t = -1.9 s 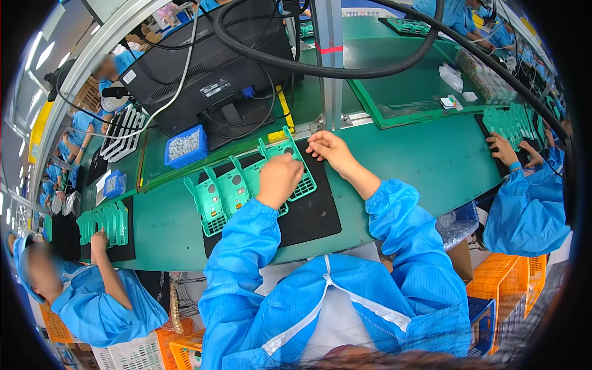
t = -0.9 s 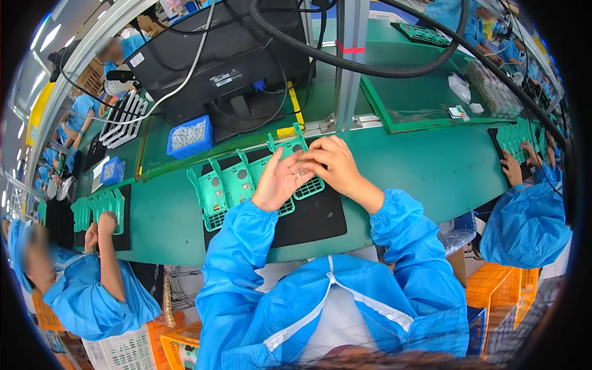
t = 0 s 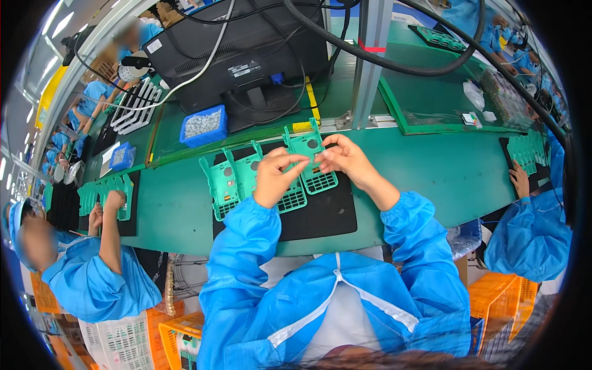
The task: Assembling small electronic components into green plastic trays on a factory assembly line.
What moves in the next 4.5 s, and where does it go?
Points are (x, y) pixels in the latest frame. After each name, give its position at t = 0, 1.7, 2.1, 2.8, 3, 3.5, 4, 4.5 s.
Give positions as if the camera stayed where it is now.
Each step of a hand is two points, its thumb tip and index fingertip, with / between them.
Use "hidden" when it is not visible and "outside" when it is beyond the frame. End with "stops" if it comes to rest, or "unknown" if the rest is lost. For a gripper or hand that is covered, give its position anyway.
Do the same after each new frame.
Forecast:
left hand: (305, 166)/(305, 158) (251, 154)/(279, 148) (258, 157)/(281, 151) (281, 177)/(280, 171) (262, 178)/(261, 172) (264, 183)/(264, 178) (265, 184)/(264, 180) (266, 192)/(265, 188)
right hand: (325, 152)/(324, 146) (299, 163)/(296, 158) (287, 163)/(285, 160) (293, 168)/(294, 161) (298, 159)/(293, 156) (297, 160)/(291, 159) stops

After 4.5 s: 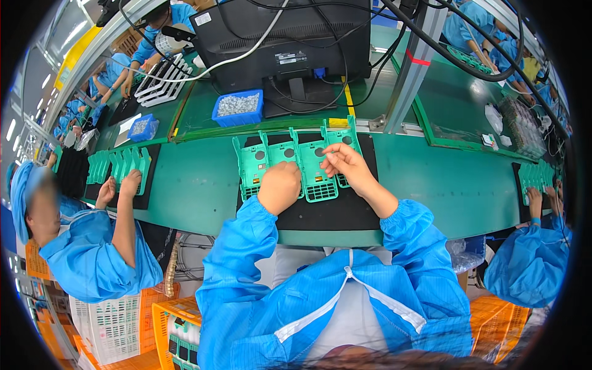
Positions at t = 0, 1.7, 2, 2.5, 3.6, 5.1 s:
left hand: (295, 182)/(295, 178) (309, 178)/(309, 171) (308, 180)/(308, 172) (270, 173)/(268, 168) (261, 184)/(262, 175) (265, 188)/(261, 175)
right hand: (330, 155)/(324, 155) (319, 171)/(318, 163) (317, 173)/(316, 164) (327, 167)/(321, 163) (319, 167)/(315, 165) (377, 148)/(375, 142)

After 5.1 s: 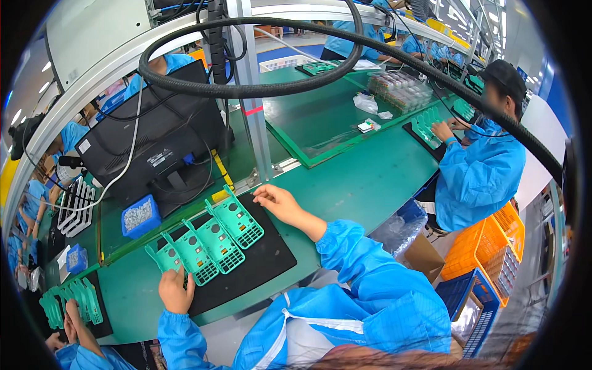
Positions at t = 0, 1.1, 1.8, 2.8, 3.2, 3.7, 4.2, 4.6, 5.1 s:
black mat with four green plastic trays: (224, 252) (224, 256) (375, 188) (434, 129) stops
left hand: (190, 277)/(181, 267) (168, 291)/(167, 280) (153, 284)/(154, 274) (165, 286)/(166, 275) (167, 285)/(168, 274) (179, 287)/(180, 275) stops
right hand: (260, 198)/(256, 194) (267, 222)/(264, 197) (377, 148)/(383, 130) (238, 286)/(161, 269) (260, 297)/(186, 284) (213, 247)/(197, 230) (225, 253)/(226, 251) stops

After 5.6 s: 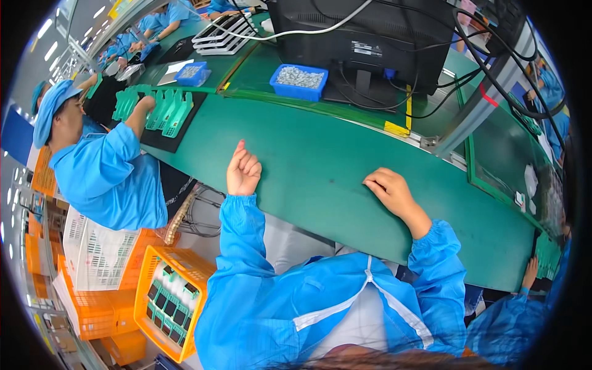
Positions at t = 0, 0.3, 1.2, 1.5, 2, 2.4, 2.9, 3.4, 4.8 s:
blue anti-static wrist strap with cord: hidden hidden hidden hidden hidden hidden (255, 274) (290, 272) (362, 281)
left hand: (245, 151)/(244, 141) (254, 162)/(263, 158) (249, 225)/(257, 220) (267, 283)/(266, 273) (287, 283)/(285, 281) (284, 279)/(278, 276) (241, 259)/(237, 259) (286, 243)/(283, 248) (340, 279)/(343, 269)
right hand: (369, 183)/(369, 182) (362, 189)/(361, 184) (271, 301)/(258, 290) (334, 311)/(324, 296) (305, 285)/(302, 272) (297, 273)/(293, 268) (299, 283)/(293, 278) (310, 290)/(320, 231) (369, 275)/(366, 271)

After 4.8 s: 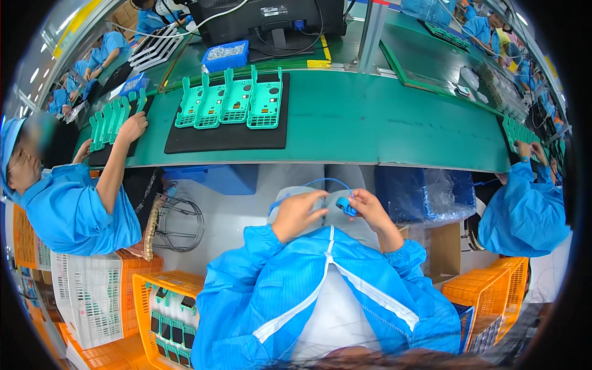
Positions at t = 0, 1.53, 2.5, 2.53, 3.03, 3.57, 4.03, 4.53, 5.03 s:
blue anti-static wrist strap with cord: (346, 205) (299, 215) (306, 195) (306, 196) (289, 192) (274, 213) (273, 207) (294, 215) (267, 245)
left hand: (322, 207)/(320, 196) (302, 95)/(311, 87) (291, 201)/(298, 197) (289, 203)/(297, 199) (285, 193)/(288, 172) (279, 179)/(284, 175) (179, 194)/(178, 189) (142, 203)/(135, 199) (199, 187)/(196, 183)
right hand: (350, 199)/(347, 199) (302, 222)/(288, 219) (301, 212)/(304, 177) (299, 214)/(300, 180) (292, 215)/(290, 200) (278, 233)/(266, 221) (307, 202)/(301, 198) (382, 189)/(379, 183) (315, 219)/(307, 215)

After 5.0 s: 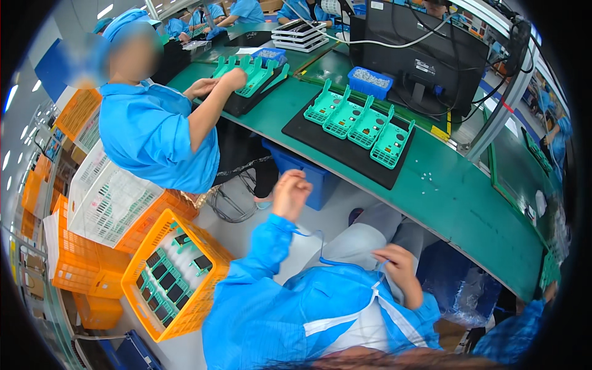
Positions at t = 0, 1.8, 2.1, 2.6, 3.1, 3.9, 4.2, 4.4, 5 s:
blue anti-static wrist strap with cord: (326, 259) (319, 256) (337, 259) (336, 262) (345, 263) (364, 262) (377, 258) stops
left hand: (298, 178)/(297, 173) (365, 290)/(361, 293) (362, 229)/(368, 232) (357, 241)/(365, 240) (363, 249)/(362, 259) (362, 268)/(357, 268) (362, 278)/(360, 277) (366, 271)/(366, 268) (377, 240)/(379, 238)
right hand: (378, 260)/(374, 253) (339, 248)/(325, 240) (375, 237)/(372, 222) (381, 248)/(380, 236) (398, 255)/(397, 246) (375, 268)/(376, 244) (385, 247)/(382, 235) (387, 243)/(383, 235) (379, 249)/(372, 250)

